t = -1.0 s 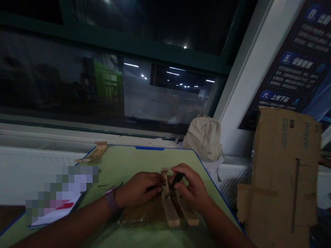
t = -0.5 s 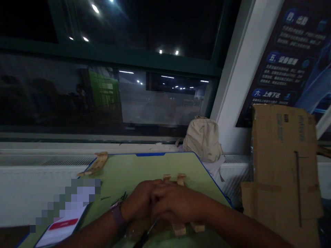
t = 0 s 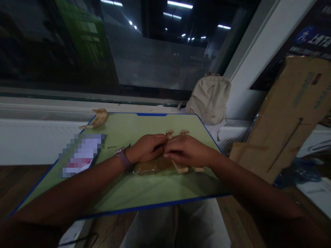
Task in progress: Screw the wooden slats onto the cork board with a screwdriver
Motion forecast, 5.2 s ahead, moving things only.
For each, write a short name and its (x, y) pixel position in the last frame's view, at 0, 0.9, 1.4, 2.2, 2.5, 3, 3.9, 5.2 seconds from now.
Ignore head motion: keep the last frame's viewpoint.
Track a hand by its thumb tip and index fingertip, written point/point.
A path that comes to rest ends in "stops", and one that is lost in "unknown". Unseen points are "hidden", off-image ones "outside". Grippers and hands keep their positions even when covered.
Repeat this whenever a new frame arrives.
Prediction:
black-handled screwdriver: (159, 201) (172, 234) outside (206, 128) (183, 133) (182, 140) (179, 136) (184, 139)
right hand: (165, 158)/(165, 161) outside outside (206, 130)/(218, 110) (182, 137)/(185, 124) (180, 146)/(184, 132) (178, 140)/(178, 133) (184, 142)/(189, 133)

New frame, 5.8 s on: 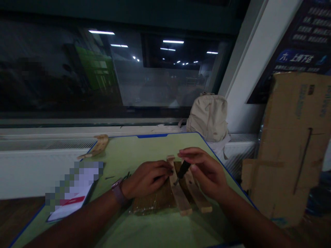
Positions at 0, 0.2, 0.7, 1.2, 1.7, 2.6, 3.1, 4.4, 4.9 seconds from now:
right hand: (189, 168)/(184, 163) (186, 170)/(184, 166) (184, 170)/(180, 159) (185, 169)/(178, 157) (186, 170)/(177, 157) (186, 169)/(187, 160) (185, 174)/(191, 164) (185, 171)/(176, 164) (183, 170)/(178, 161)

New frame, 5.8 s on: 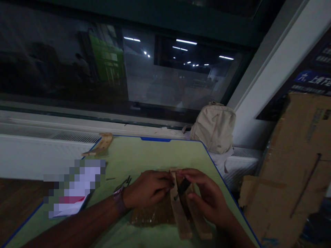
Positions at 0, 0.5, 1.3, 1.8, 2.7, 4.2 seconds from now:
right hand: (187, 196)/(185, 180) (194, 190)/(191, 183) (189, 188)/(196, 181) (188, 193)/(183, 184) (191, 195)/(188, 184) (190, 194)/(190, 185)

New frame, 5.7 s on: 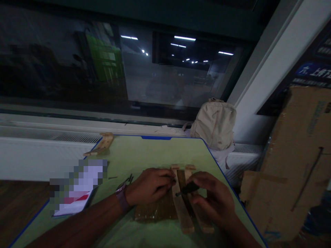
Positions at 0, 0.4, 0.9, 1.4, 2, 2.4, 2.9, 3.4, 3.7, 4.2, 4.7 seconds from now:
black-handled screwdriver: (188, 189) (187, 187) (189, 187) (188, 187) (187, 186) (188, 188) (187, 188) (181, 191) (186, 187) stops
right hand: (190, 196)/(193, 182) (190, 191)/(191, 182) (189, 191)/(194, 182) (187, 193)/(193, 181) (189, 191)/(191, 178) (190, 191)/(194, 181) (188, 191)/(189, 182) (187, 194)/(180, 185) (189, 191)/(187, 180) (191, 187)/(194, 179) (187, 190)/(189, 183)

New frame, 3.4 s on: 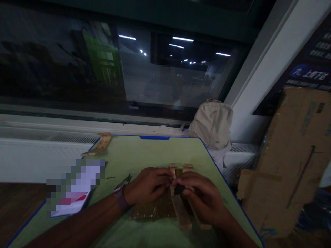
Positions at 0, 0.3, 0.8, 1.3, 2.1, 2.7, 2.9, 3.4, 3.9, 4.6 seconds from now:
black-handled screwdriver: (179, 189) (184, 184) (186, 183) (184, 183) (182, 182) (182, 184) (178, 188) (181, 182) (176, 180) (180, 185)
right hand: (184, 191)/(178, 182) (187, 189)/(184, 177) (189, 185)/(191, 177) (184, 188)/(187, 180) (188, 187)/(184, 173) (188, 191)/(185, 176) (185, 188)/(180, 178) (187, 185)/(183, 173) (173, 181)/(171, 175) (187, 184)/(181, 175)

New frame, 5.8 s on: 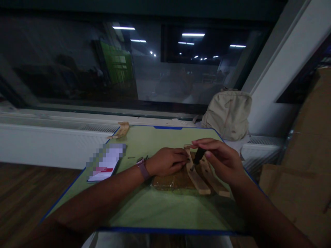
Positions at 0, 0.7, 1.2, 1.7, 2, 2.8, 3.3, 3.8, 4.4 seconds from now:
right hand: (206, 152)/(200, 148) (198, 154)/(199, 146) (201, 153)/(200, 146) (209, 151)/(207, 147) (198, 157)/(200, 149) (202, 153)/(204, 145) (199, 155)/(201, 147) (202, 156)/(202, 146) (203, 156)/(202, 146)

